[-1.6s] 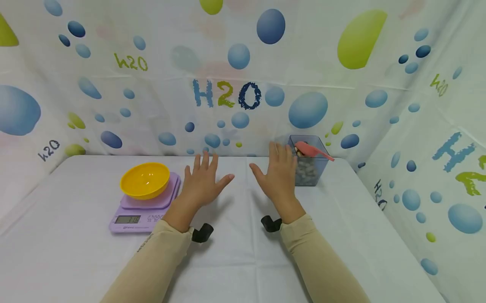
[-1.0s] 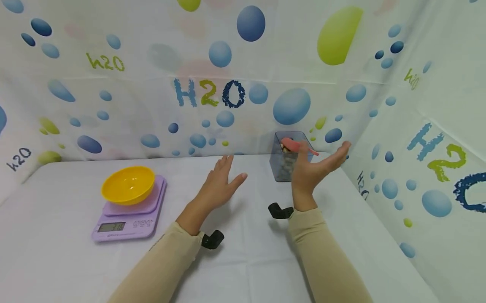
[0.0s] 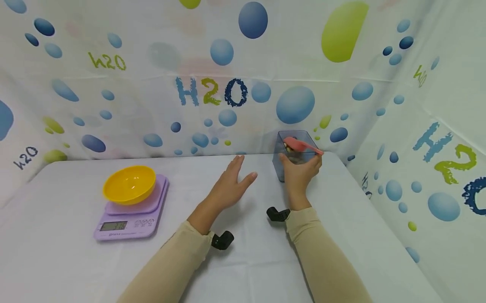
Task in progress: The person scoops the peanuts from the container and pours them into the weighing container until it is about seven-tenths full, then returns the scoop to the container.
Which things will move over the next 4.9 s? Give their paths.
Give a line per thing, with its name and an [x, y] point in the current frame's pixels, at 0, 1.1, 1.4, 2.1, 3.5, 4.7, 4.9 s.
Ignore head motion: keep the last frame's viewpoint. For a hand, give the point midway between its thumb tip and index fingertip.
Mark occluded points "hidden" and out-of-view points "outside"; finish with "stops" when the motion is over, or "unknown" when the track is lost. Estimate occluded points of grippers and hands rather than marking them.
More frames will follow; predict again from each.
clear blue plastic container: [295, 157] [258, 174] [255, 181] stops
pink plastic scoop: [298, 146] [258, 158] [252, 165] [251, 166] [262, 166] [254, 171] [253, 170]
left hand: [243, 164] [229, 163] [232, 165] stops
right hand: [294, 151] [267, 162] [263, 167] [269, 154] [263, 162] [255, 172] [254, 170]

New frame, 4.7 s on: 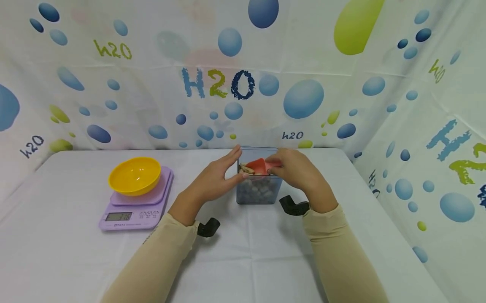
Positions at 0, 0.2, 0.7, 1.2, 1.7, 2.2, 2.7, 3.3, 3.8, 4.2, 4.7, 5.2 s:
pink plastic scoop: [260, 167] [259, 165] [261, 162] [260, 162] [259, 162] [264, 160] [264, 158] [261, 152] [247, 144] [210, 149] [165, 158] [151, 167]
scoopful of peanuts: hidden hidden hidden hidden [249, 164] [254, 162] [254, 159] [252, 152] [237, 145] [200, 149] [153, 159] [140, 169]
right hand: [261, 167] [260, 165] [263, 160] [261, 161] [261, 160] [268, 158] [268, 157] [266, 151] [253, 144] [216, 148] [170, 158] [154, 166]

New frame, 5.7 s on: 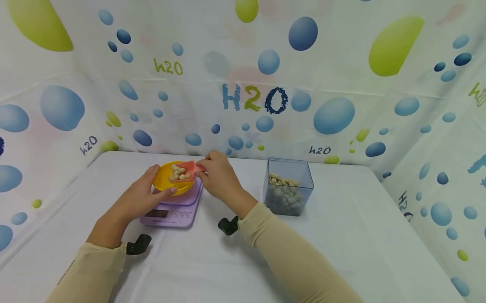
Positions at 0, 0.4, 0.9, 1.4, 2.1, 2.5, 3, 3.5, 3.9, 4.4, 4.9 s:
pink plastic scoop: [189, 170] [185, 172] [187, 172] [192, 169] [229, 163] [278, 152] [295, 163] [296, 176] [294, 178] [293, 180] [289, 178]
scoopful of peanuts: [178, 173] [179, 177] [177, 184] stops
right hand: [189, 169] [187, 171] [190, 167] [195, 167] [233, 162] [282, 152] [298, 162] [297, 174] [296, 177] [299, 182] [294, 181]

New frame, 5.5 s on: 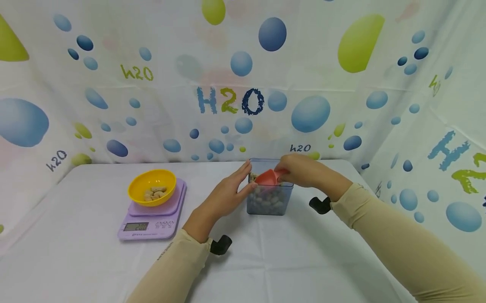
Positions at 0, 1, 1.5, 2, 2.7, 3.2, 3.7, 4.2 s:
pink plastic scoop: [267, 178] [264, 176] [268, 174] [272, 173] [279, 165] [265, 156] [222, 156] [184, 168]
scoopful of peanuts: hidden hidden [256, 178] [258, 175] [264, 166] [249, 158] [206, 159] [167, 171]
left hand: [249, 174] [250, 173] [250, 173] [249, 173] [243, 169] [199, 173] [146, 172] [140, 182]
right hand: [270, 180] [267, 177] [270, 173] [276, 172] [283, 164] [268, 157] [226, 156] [188, 168]

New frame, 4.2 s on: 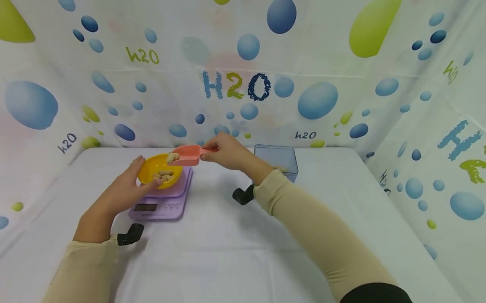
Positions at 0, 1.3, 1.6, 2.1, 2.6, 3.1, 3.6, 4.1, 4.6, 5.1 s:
pink plastic scoop: [190, 155] [177, 159] [183, 156] [258, 141] [283, 150] [279, 157] [275, 160] [277, 161] [270, 162] [271, 159]
right hand: [193, 155] [181, 155] [188, 153] [262, 141] [287, 145] [280, 153] [276, 156] [277, 158] [272, 162] [273, 158]

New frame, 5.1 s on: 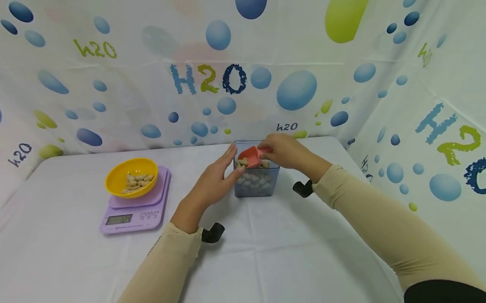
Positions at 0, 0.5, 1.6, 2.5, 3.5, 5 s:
pink plastic scoop: [251, 157] [255, 159] [254, 161] [256, 158] [268, 153] [171, 150]
scoopful of peanuts: hidden hidden [244, 165] [245, 160] [258, 155] [163, 154]
right hand: [253, 155] [257, 159] [256, 161] [260, 157] [274, 153] [178, 148]

